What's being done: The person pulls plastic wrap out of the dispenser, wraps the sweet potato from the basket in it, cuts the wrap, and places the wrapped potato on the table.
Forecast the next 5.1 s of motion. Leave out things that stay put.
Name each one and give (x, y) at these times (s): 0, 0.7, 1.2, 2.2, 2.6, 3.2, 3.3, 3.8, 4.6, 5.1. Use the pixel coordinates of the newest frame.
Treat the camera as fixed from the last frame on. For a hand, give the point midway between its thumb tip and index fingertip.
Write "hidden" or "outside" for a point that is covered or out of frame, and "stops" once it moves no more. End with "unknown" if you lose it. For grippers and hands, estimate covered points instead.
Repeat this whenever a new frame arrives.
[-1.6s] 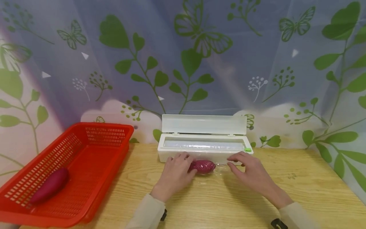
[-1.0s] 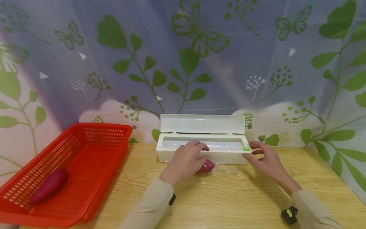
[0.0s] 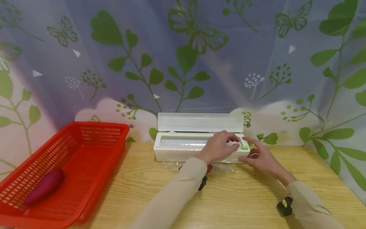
green cutter slider: (244, 148) (245, 147) (244, 147) (242, 147) (239, 147) (231, 148) (230, 148) (228, 148) (202, 147) (190, 147)
left hand: (236, 142) (239, 146) (237, 147) (234, 147) (231, 147) (228, 147) (229, 147) (227, 147) (201, 147) (189, 146)

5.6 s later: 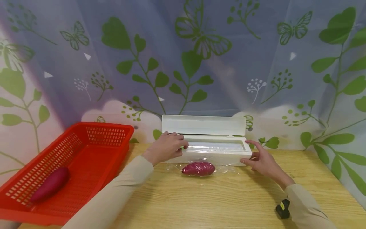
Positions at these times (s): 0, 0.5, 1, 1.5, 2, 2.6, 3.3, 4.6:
green cutter slider: (182, 149) (180, 149) (177, 148) (168, 148) (166, 148) (163, 147) hidden (163, 147)
clear plastic wrap sheet: (204, 167) (204, 167) (204, 167) (204, 167) (204, 167) (204, 167) (204, 167) (210, 174)
left hand: (183, 148) (180, 147) (178, 148) (170, 148) (168, 147) (165, 147) (177, 155) (195, 169)
right hand: (240, 148) (240, 148) (240, 148) (240, 148) (240, 148) (241, 148) (240, 150) (220, 171)

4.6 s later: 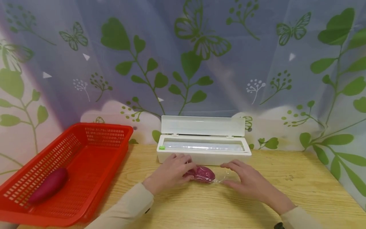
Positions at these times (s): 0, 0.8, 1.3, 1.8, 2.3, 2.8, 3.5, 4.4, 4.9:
purple sweet potato: (201, 174) (204, 178) (204, 183) (204, 180) (203, 177) (205, 176) (206, 176) (208, 182) (208, 182)
clear plastic wrap sheet: (209, 174) (205, 178) (205, 183) (205, 180) (203, 177) (206, 176) (207, 176) (208, 182) (208, 182)
right hand: (219, 172) (213, 174) (213, 175) (212, 176) (207, 178) (209, 175) (209, 171) (210, 177) (211, 181)

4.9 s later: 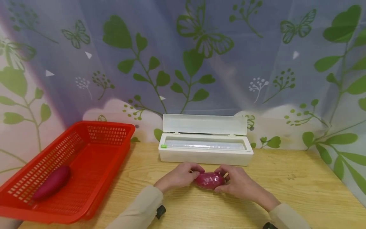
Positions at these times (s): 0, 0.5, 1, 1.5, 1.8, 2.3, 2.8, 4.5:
purple sweet potato: (209, 181) (219, 181) (255, 178) (283, 170) (290, 168) (300, 165) (312, 167) (311, 169)
clear plastic wrap sheet: (209, 181) (219, 181) (255, 178) (283, 170) (290, 168) (300, 165) (312, 167) (311, 169)
left hand: (201, 170) (190, 152) stops
right hand: (213, 179) (223, 179) (256, 180) (281, 172) (287, 168) (296, 165) (308, 167) (315, 165)

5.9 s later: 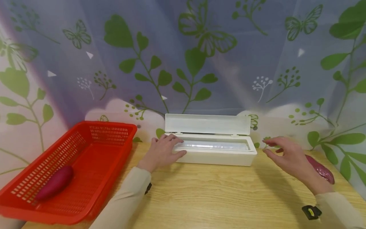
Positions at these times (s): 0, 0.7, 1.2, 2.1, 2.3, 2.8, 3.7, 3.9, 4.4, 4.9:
clear plastic wrap sheet: hidden (207, 145) (207, 145) (207, 143) (207, 143) (207, 143) (207, 139) (207, 137) (208, 134) (208, 132)
left hand: (185, 145) (180, 141) (173, 138) (172, 136) (173, 136) (173, 137) (173, 128) (172, 126) (172, 121) (171, 120)
right hand: (259, 146) (236, 141) (238, 138) (240, 139) (240, 138) (240, 140) (244, 132) (245, 130) (245, 127) (246, 124)

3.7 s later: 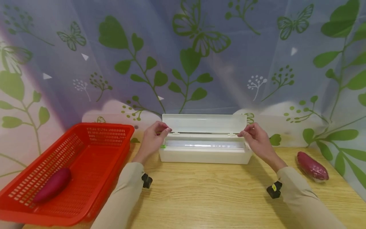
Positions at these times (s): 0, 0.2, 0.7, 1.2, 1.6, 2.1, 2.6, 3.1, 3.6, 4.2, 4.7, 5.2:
clear plastic wrap sheet: (204, 138) (204, 137) (205, 134) (205, 132) (205, 131) (205, 129) (205, 127) (205, 126) (205, 124) (205, 122) stops
left hand: (170, 128) (169, 126) (169, 121) (168, 120) (168, 118) (167, 116) (166, 114) (165, 111) (165, 107) (164, 105) (164, 103) (162, 101)
right hand: (240, 131) (241, 129) (241, 126) (242, 122) (243, 120) (243, 116) (243, 113) (245, 110) (247, 107) (249, 104) (250, 101) (251, 98)

